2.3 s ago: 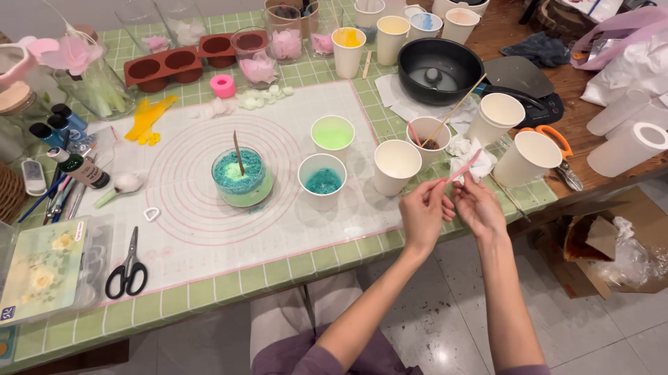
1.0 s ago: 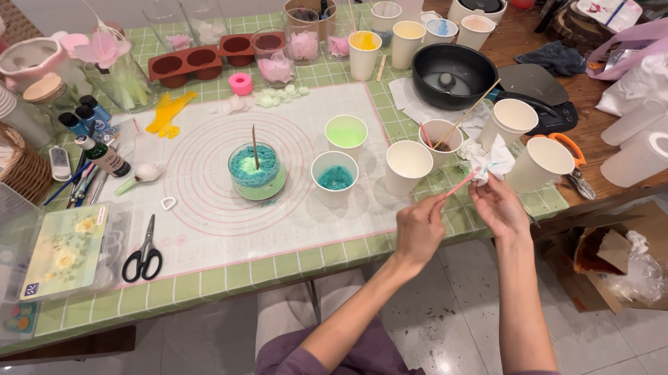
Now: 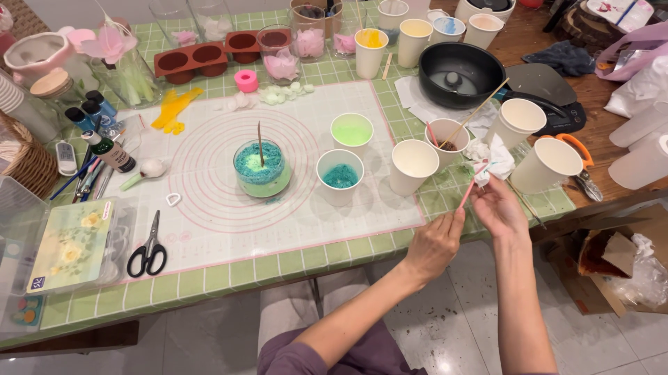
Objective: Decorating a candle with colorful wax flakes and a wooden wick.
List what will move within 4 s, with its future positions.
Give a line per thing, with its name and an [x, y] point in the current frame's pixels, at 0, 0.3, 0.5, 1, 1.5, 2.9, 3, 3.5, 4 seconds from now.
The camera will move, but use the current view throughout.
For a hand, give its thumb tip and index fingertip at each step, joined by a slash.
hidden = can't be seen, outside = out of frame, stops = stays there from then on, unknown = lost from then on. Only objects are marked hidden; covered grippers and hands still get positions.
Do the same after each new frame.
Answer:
small pink spoon: [467, 195] [438, 202] [410, 230] [234, 240] [155, 215] [154, 180] hidden hidden hidden
crumpled white tissue: [493, 161] [490, 158] [482, 164] [479, 153] [469, 176] [469, 176] [469, 176] [482, 172] [474, 168]
left hand: [451, 227]/[458, 208] [417, 242]/[428, 216] [397, 246]/[402, 235] [196, 256]/[201, 246] [109, 246]/[116, 239] [116, 164]/[147, 175] [189, 162]/[179, 169] [264, 189]/[240, 150] [247, 188]/[249, 146]
right hand: [489, 173]/[484, 164] [488, 170]/[491, 154] [478, 168]/[492, 158] [489, 155]/[497, 150] [339, 214]/[331, 203] [453, 174]/[449, 170] [471, 191]/[476, 184] [462, 186]/[490, 178] [471, 184]/[476, 183]

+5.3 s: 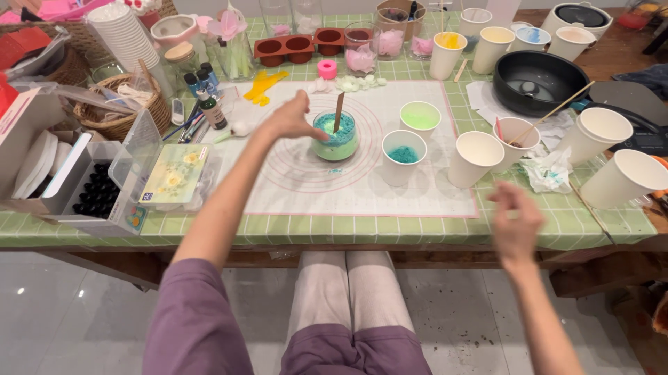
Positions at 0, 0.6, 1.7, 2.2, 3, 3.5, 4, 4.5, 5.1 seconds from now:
small pink spoon: hidden hidden [299, 138] [303, 140] [301, 113] [288, 56] [290, 72] [297, 105] [293, 102]
glass candle with green and teal wax and wooden wick: [335, 136] [330, 131] [340, 132] [338, 130] [335, 96] [334, 38] [335, 44] [316, 61] [320, 69]
left hand: [323, 139]/[307, 106] [326, 142]/[318, 102] [354, 131]/[320, 99] [341, 137]/[323, 99] [343, 90]/[303, 58] [348, 27]/outside [329, 17]/[290, 9] [285, 81]/[272, 76] [289, 81]/[272, 82]
right hand: [501, 190]/[498, 182] [384, 186]/[416, 156] [388, 181]/[415, 158] [390, 180]/[418, 155] [392, 181]/[422, 153] [380, 156]/[397, 128] [344, 74]/[346, 49] [328, 84]/[330, 65] [345, 87]/[319, 83]

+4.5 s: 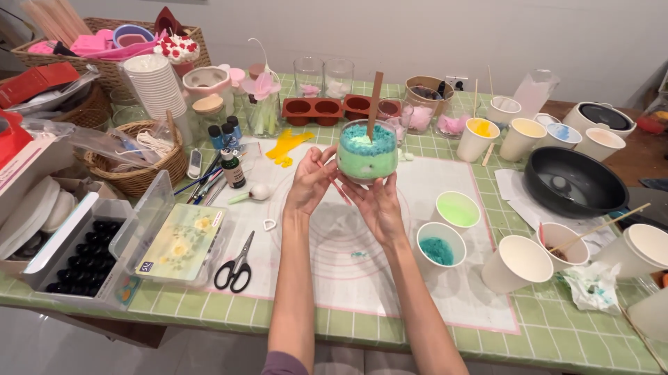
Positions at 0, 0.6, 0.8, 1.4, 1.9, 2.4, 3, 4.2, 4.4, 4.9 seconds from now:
small pink spoon: [339, 190] [334, 184] [337, 185] [330, 171] [329, 172] [336, 184] [337, 185] [336, 189] [333, 187] [331, 183]
left hand: [331, 165]/[316, 157] [333, 163]/[315, 160] [337, 165]/[319, 161] [352, 180]/[326, 161] [358, 183]/[331, 158] [340, 170]/[318, 160] [341, 171]/[319, 160] [341, 174]/[320, 161] [339, 171]/[318, 161] [334, 168]/[315, 160]
right hand: [381, 179]/[380, 154] [391, 175]/[361, 164] [393, 175]/[363, 165] [388, 174]/[366, 164] [392, 176]/[366, 163] [396, 176]/[369, 166] [391, 178]/[367, 168] [372, 179]/[371, 168] [378, 178]/[364, 170] [389, 176]/[359, 171]

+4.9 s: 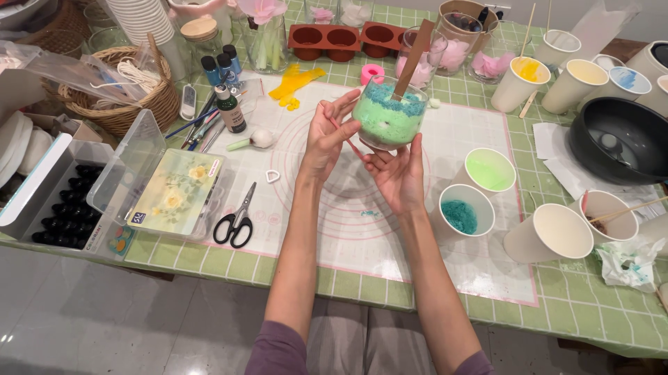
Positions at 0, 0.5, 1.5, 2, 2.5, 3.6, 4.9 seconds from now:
small pink spoon: [352, 145] [353, 143] [354, 145] [341, 128] [340, 126] [338, 129] hidden
glass candle with green and teal wax and wooden wick: [389, 116] [390, 115] [388, 115] [389, 111] [381, 110] [376, 119] [389, 125]
left hand: [357, 125]/[332, 113] [358, 129]/[334, 114] [362, 132]/[335, 114] [364, 128]/[337, 113] [369, 137]/[336, 115] stops
right hand: [423, 136]/[384, 128] [421, 137]/[389, 122] [423, 136]/[383, 124] [414, 136]/[383, 121] [412, 137]/[415, 111] [361, 157]/[405, 120] [399, 155]/[409, 134]

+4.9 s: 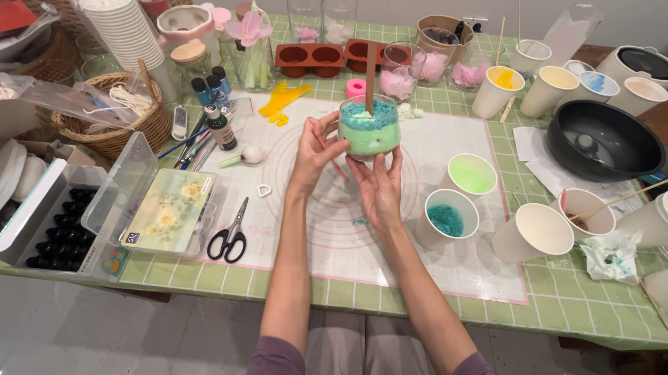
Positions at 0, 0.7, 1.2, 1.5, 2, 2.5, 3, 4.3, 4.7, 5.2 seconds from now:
small pink spoon: hidden hidden hidden hidden hidden [338, 108] [450, 136] [489, 227] [491, 245] [478, 242]
glass candle with green and teal wax and wooden wick: [368, 128] [366, 132] [356, 135] [354, 139] [358, 160] stops
paper cup of white wax flakes: [535, 232] [535, 232] [535, 232] [535, 232] [535, 232] [535, 232] [535, 232] [501, 246] [502, 244] [495, 236]
left hand: [348, 143]/[321, 132] [362, 157]/[330, 130] [368, 148]/[333, 101] [367, 145]/[328, 102] [372, 169]/[338, 135] [322, 95]/[340, 107] [447, 130]/[467, 139] [485, 229]/[478, 226] [495, 249]/[486, 244] [465, 235]/[460, 239]
right hand: [381, 157]/[390, 137] [395, 157]/[383, 136] [384, 157]/[368, 139] [382, 166]/[369, 154] [428, 247]/[463, 220] [413, 222]/[440, 195] [503, 234]/[543, 230] [473, 241]/[525, 227] [469, 238]/[525, 228] [467, 239]/[520, 225]

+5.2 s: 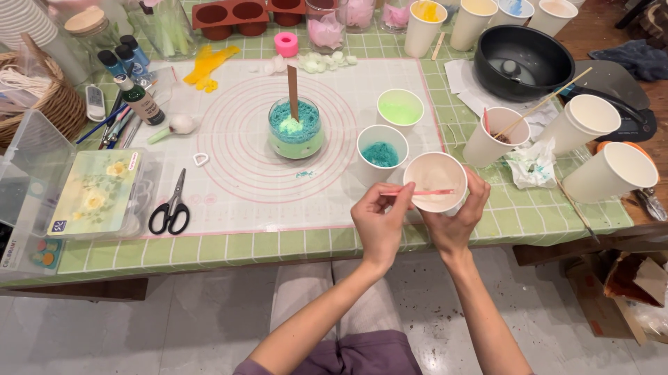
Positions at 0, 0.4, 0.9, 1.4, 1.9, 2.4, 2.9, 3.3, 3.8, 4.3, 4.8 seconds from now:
small pink spoon: [423, 193] [394, 173] [276, 130] [288, 135] [290, 133] [286, 129] [423, 185] [428, 200] [417, 172] [294, 125] [287, 134]
paper cup of white wax flakes: [435, 184] [433, 181] [439, 176] [441, 176] [442, 177] [444, 178] [443, 191] [450, 193] [461, 166] [459, 153] [455, 150]
left hand: [409, 188]/[406, 193] [371, 164]/[370, 172] [254, 124]/[253, 132] [275, 135]/[272, 139] [276, 137]/[274, 140] [270, 134]/[268, 137] [424, 196]/[416, 196] [419, 197]/[414, 203] [393, 164]/[390, 172] [262, 122]/[261, 131] [267, 131]/[266, 139]
right hand: [415, 193]/[459, 170] [412, 197]/[453, 171] [413, 190]/[455, 164] [413, 192]/[456, 166] [412, 193]/[457, 165] [414, 192]/[457, 165] [412, 195]/[457, 170] [419, 194]/[465, 175] [422, 192]/[464, 164] [419, 184]/[459, 158] [418, 183]/[458, 156]

